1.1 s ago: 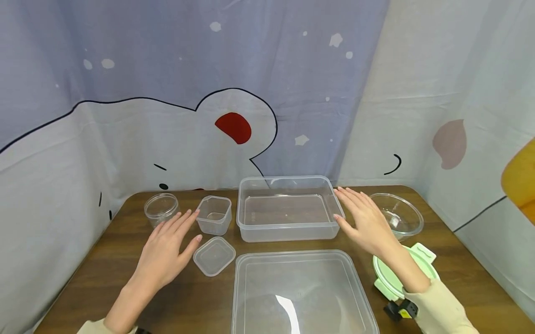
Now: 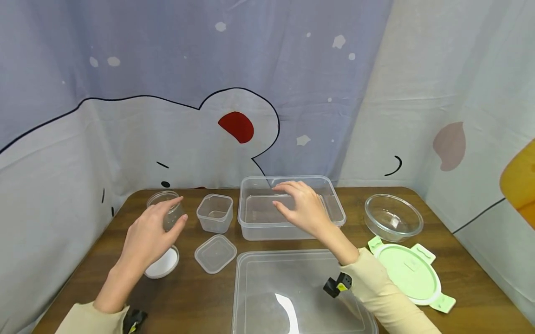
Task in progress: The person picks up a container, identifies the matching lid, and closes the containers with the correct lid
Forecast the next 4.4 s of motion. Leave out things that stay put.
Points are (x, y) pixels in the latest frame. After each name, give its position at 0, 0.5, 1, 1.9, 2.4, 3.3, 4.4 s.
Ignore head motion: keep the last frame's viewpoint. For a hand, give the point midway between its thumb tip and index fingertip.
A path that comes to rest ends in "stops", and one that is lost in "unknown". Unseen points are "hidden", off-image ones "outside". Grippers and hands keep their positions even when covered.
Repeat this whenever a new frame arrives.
left hand: (185, 206) (180, 203) (169, 197) (162, 196) (154, 196) (148, 197) (162, 204)
right hand: (273, 196) (252, 191) (228, 190) (193, 193) (184, 192) (173, 201) (165, 244)

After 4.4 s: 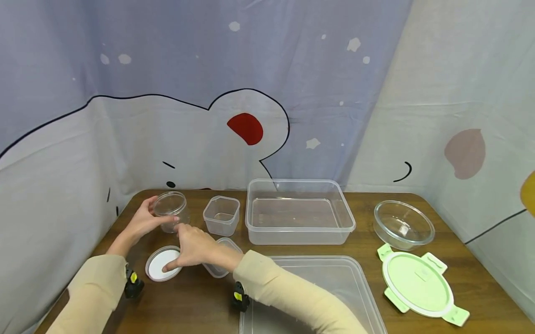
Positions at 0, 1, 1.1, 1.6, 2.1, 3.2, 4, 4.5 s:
clear round plastic jar: (171, 212) (171, 213) (171, 213) (171, 215) (170, 216) (161, 219) (172, 230) (177, 234)
round screw lid with green and white label: (164, 263) (163, 264) (162, 264) (162, 266) (169, 262) (177, 227) (178, 205) (176, 206)
left hand: (168, 205) (168, 209) (168, 209) (169, 210) (167, 211) (167, 219) (174, 222) (176, 225)
right hand: (171, 246) (165, 260) (165, 261) (164, 262) (172, 260) (174, 227) (177, 202) (178, 204)

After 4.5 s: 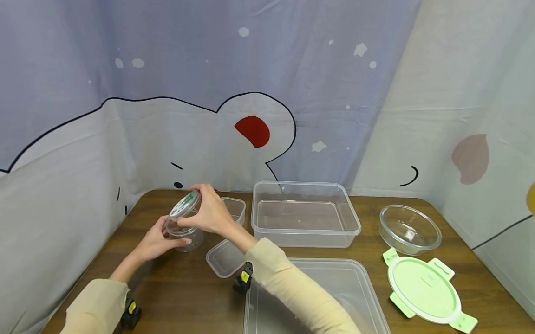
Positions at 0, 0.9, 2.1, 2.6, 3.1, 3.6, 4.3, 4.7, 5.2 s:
round screw lid with green and white label: (185, 205) (183, 215) hidden (183, 220) stops

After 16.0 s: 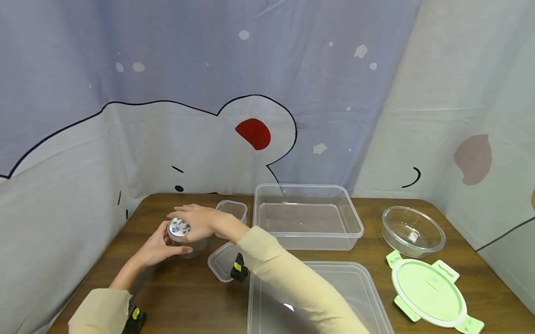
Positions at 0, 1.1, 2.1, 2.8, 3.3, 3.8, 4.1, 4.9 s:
clear round plastic jar: (188, 245) (187, 247) (189, 246) (189, 248) (188, 247) (186, 248) (184, 244) (168, 238)
round screw lid with green and white label: (182, 227) (181, 226) (185, 228) (181, 227) (182, 226) (182, 226) (181, 224) (164, 222)
left hand: (185, 232) (186, 234) (186, 235) (186, 234) (187, 235) (186, 236) (183, 233) (160, 229)
right hand: (175, 227) (180, 229) (180, 230) (182, 230) (182, 231) (181, 229) (182, 229) (204, 218)

